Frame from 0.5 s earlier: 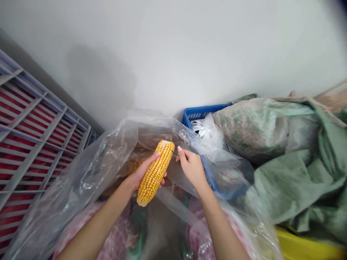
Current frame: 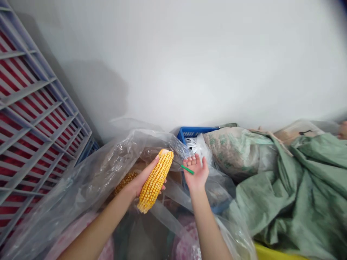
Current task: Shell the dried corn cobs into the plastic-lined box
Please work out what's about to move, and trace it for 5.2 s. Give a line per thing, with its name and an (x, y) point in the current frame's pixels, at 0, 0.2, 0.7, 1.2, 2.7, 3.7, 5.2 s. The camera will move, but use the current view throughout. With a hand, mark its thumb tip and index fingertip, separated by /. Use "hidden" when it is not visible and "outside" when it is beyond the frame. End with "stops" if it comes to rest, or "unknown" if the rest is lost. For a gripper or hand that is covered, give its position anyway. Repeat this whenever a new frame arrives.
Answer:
left hand: (159, 157)/(167, 175) (162, 160)/(169, 177) (159, 159)/(166, 180) (158, 159)/(161, 164) (156, 161)/(165, 167) (156, 159)/(159, 165) (158, 160)/(162, 165)
right hand: (203, 155)/(196, 156) (208, 156)/(200, 159) (202, 154)/(198, 159) (186, 153)/(178, 161) (170, 160)/(168, 168) (173, 161)/(175, 174) (168, 167)/(167, 170)

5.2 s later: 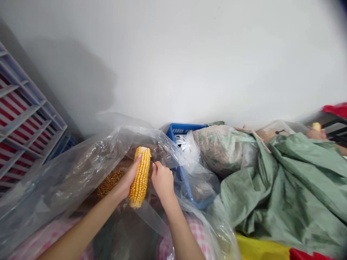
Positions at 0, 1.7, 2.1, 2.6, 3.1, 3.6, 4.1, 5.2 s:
yellow dried corn cob: (140, 177) (136, 180) (135, 176) (132, 172) (132, 175) (139, 174) (140, 178) (132, 176)
left hand: (144, 158)/(149, 164) (142, 156)/(150, 172) (138, 153)/(147, 167) (136, 153)/(143, 165) (140, 156)/(145, 168) (142, 154)/(149, 164) (140, 158)/(150, 163) (136, 152)/(146, 166)
right hand: (155, 166)/(154, 169) (155, 155)/(156, 161) (161, 155)/(155, 159) (155, 159)/(151, 168) (156, 162)/(154, 173) (156, 160)/(153, 171) (155, 162)/(150, 171) (155, 158)/(152, 166)

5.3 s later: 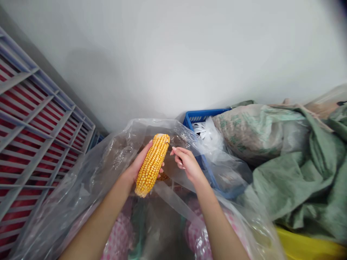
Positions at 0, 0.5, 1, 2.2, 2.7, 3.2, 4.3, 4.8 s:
yellow dried corn cob: (152, 165) (152, 166) (153, 165) (151, 163) (153, 168) (151, 172) (155, 168) (154, 171)
small green-handled metal pick: (172, 147) (174, 147) (185, 140) (171, 149) (170, 155) (168, 155) (170, 150) (169, 150)
left hand: (153, 143)/(164, 156) (153, 143)/(164, 156) (153, 143)/(164, 156) (157, 146)/(161, 149) (162, 152)/(162, 153) (158, 152)/(163, 159) (160, 148)/(164, 153) (155, 148)/(165, 163)
right hand: (173, 148)/(172, 156) (175, 147)/(174, 156) (185, 143)/(181, 150) (172, 150)/(171, 157) (171, 155)/(173, 163) (169, 154)/(170, 163) (172, 150)/(176, 162) (171, 151)/(176, 161)

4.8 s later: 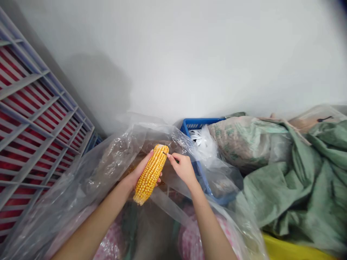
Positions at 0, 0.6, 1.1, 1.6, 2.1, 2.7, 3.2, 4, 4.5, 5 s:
yellow dried corn cob: (151, 174) (150, 169) (151, 172) (153, 176) (150, 176) (150, 172) (147, 166) (153, 169) stops
small green-handled metal pick: (167, 155) (169, 152) (168, 153) (169, 158) (167, 157) (177, 162) (174, 161) (171, 159) stops
left hand: (153, 152)/(162, 167) (155, 151)/(160, 158) unknown
right hand: (169, 155)/(173, 166) (172, 152)/(175, 164) (171, 154)/(174, 166) (170, 158)/(173, 170) (169, 156)/(172, 168) (177, 161)/(180, 173) unknown

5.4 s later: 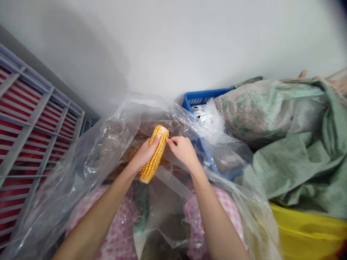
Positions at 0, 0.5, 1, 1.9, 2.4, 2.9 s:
yellow dried corn cob: (155, 154) (150, 160) (152, 160) (155, 155) (154, 153) (151, 157)
small green-handled metal pick: (167, 140) (164, 141) (165, 139) (166, 146) (165, 146) (163, 147)
left hand: (161, 137)/(163, 141) (152, 138)/(162, 154) (151, 139)/(164, 151) (157, 138)/(160, 143) (157, 138)/(155, 143) (150, 137)/(160, 148)
right hand: (169, 140)/(171, 150) (165, 142)/(166, 149) (164, 138)/(167, 148) (168, 145)/(170, 154) (164, 150)/(165, 156) (164, 148)/(167, 156)

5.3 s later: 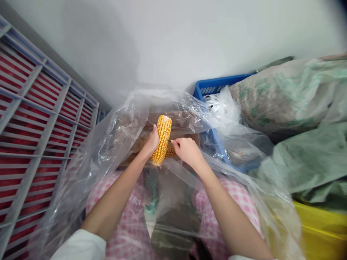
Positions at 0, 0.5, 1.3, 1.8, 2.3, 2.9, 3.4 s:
small green-handled metal pick: (171, 141) (170, 139) (178, 127) (179, 134) (179, 132) (181, 134) (183, 134)
right hand: (173, 140)/(175, 149) (172, 139)/(175, 152) (182, 129)/(180, 136) (180, 135)/(181, 142) (182, 134)/(183, 141) (184, 136)/(186, 142) (186, 135)/(188, 143)

